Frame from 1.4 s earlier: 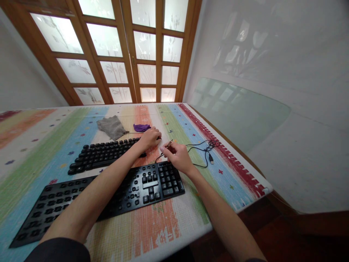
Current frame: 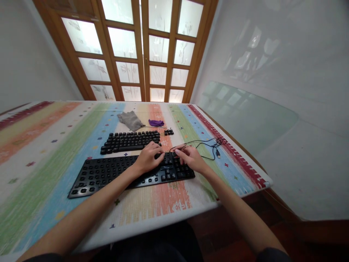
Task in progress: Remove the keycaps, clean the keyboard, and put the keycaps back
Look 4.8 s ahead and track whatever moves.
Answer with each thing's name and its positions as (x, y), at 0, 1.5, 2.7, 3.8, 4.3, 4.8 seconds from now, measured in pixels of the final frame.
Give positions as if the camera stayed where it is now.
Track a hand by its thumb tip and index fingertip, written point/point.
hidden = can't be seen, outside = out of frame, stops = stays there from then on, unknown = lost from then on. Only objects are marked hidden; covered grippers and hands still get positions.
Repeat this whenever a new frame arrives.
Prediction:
keycap puller: (181, 148) (171, 140) (186, 137) (179, 144) (169, 153) (167, 147)
black keycap: hidden (162, 152) (167, 135) stops
left hand: (164, 154)/(164, 156) (164, 157)/(165, 152) (168, 138)/(168, 137) (165, 138)/(166, 138) (160, 160)/(165, 160) (166, 164)/(167, 162)
right hand: (175, 151)/(173, 153) (166, 143)/(166, 147) (182, 137)/(180, 140) (175, 147)/(174, 151) (165, 160)/(166, 161) (163, 151)/(167, 155)

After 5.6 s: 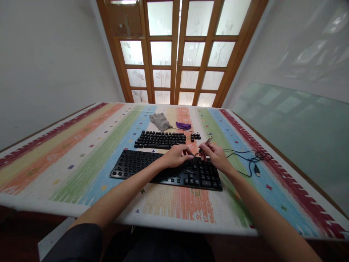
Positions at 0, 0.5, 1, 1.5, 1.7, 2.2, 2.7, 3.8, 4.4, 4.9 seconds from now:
keycap puller: (207, 143) (218, 140) (221, 140) (220, 140) (220, 141) (219, 141) (217, 141) (197, 157) (204, 146) (217, 143)
black keycap: (192, 154) (193, 146) (195, 146) (196, 145) (197, 141) (197, 138) (196, 137) (196, 140) stops
left hand: (193, 157)/(191, 157) (194, 149)/(194, 149) (195, 150)/(195, 150) (195, 148)/(196, 147) (196, 143)/(197, 143) (196, 141)/(196, 141) (196, 140)/(196, 140) (194, 170)/(193, 165) (196, 167)/(195, 165) (203, 159)/(202, 158)
right hand: (201, 145)/(199, 150) (213, 141)/(210, 146) (214, 142)/(212, 146) (214, 142)/(211, 146) (214, 142)/(211, 146) (213, 143)/(210, 148) (211, 144)/(209, 148) (192, 162)/(194, 166) (200, 148)/(199, 154) (212, 145)/(209, 149)

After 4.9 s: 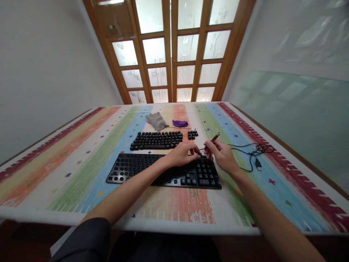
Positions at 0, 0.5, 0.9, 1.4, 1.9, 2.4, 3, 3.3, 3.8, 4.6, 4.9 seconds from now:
keycap puller: (213, 140) (221, 137) (220, 139) (218, 139) (220, 138) (221, 138) (217, 142) (213, 144) (219, 141) (218, 143) (216, 143)
black keycap: (198, 151) (203, 147) (201, 144) (200, 144) (200, 144) (199, 141) (203, 147) (202, 144) (197, 144) (198, 138) (198, 137)
left hand: (199, 157)/(199, 156) (204, 151)/(204, 148) (203, 148)/(201, 144) (203, 148)/(203, 143) (201, 149)/(199, 144) (201, 142)/(197, 139) (206, 150)/(197, 146) (203, 144)/(199, 144) (198, 148)/(198, 148) (198, 140)/(200, 141) (198, 138)/(199, 138)
right hand: (207, 142)/(205, 147) (214, 137)/(211, 141) (215, 136)/(211, 141) (212, 138)/(208, 143) (215, 135)/(210, 142) (217, 136)/(212, 141) (212, 140)/(210, 147) (209, 144)/(206, 148) (216, 140)/(211, 143) (212, 142)/(209, 145) (211, 144)/(207, 146)

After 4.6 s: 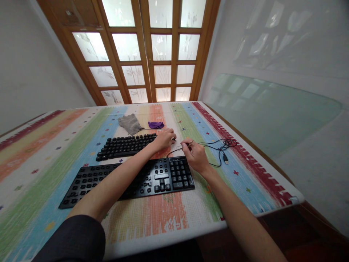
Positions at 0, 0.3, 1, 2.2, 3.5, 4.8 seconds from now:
keycap puller: (189, 144) (187, 145) (185, 146) (185, 146) (160, 177) (166, 162)
left hand: (173, 141)/(175, 142) (173, 139)/(175, 140) (169, 141)/(170, 138) (169, 140)/(169, 135) (157, 200)/(160, 185) (157, 158)/(169, 156)
right hand: (183, 144)/(181, 147) (182, 146)/(180, 148) (181, 147)/(178, 150) (181, 147)/(179, 151) (154, 184)/(158, 185) (158, 162)/(164, 169)

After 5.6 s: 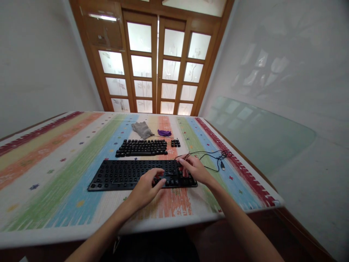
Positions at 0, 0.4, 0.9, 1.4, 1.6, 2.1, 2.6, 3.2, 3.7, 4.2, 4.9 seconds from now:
keycap puller: (184, 158) (184, 158) (185, 157) (189, 155) (190, 155) (196, 154) (197, 155) (196, 157) (194, 163) (184, 171) (176, 161)
black keycap: hidden hidden (175, 161) (180, 157) (179, 156) (177, 151) (175, 149) stops
left hand: (164, 181)/(165, 175) (177, 170)/(177, 166) (177, 164)/(177, 161) (182, 161)/(181, 159) (180, 159)/(180, 157) (177, 155)/(179, 153) (174, 152)/(175, 153) (175, 150)/(176, 151) (170, 149)/(173, 150) (167, 183)/(168, 184) (168, 186)/(168, 186)
right hand: (179, 160)/(179, 165) (181, 159)/(178, 161) (184, 157)/(179, 158) (187, 155)/(183, 156) (188, 154)/(185, 155) (193, 152)/(190, 154) (193, 154)/(191, 156) (192, 155)/(190, 158) (190, 163)/(187, 166) (179, 172)/(179, 177) (174, 161)/(174, 169)

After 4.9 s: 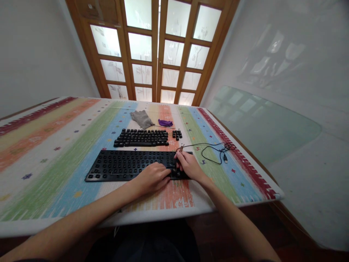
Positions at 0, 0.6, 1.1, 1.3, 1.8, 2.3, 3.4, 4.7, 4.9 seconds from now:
keycap puller: (179, 154) (190, 155) (191, 157) (192, 157) (205, 150) (203, 155) (194, 163) (190, 168) (191, 164)
black keycap: hidden hidden hidden hidden (185, 147) (179, 143) stops
left hand: (169, 178)/(169, 178) (174, 175)/(173, 171) (177, 167)/(176, 166) (178, 166)/(178, 166) (185, 151)/(183, 149) (178, 145)/(177, 145) (177, 151)/(176, 152) (170, 180)/(167, 177) (171, 179)/(169, 176)
right hand: (176, 153)/(176, 161) (187, 156)/(184, 160) (187, 159)/(184, 162) (188, 159)/(184, 161) (207, 147)/(200, 149) (199, 155)/(193, 156) (190, 167)/(189, 173) (186, 169)/(183, 173) (188, 167)/(187, 172)

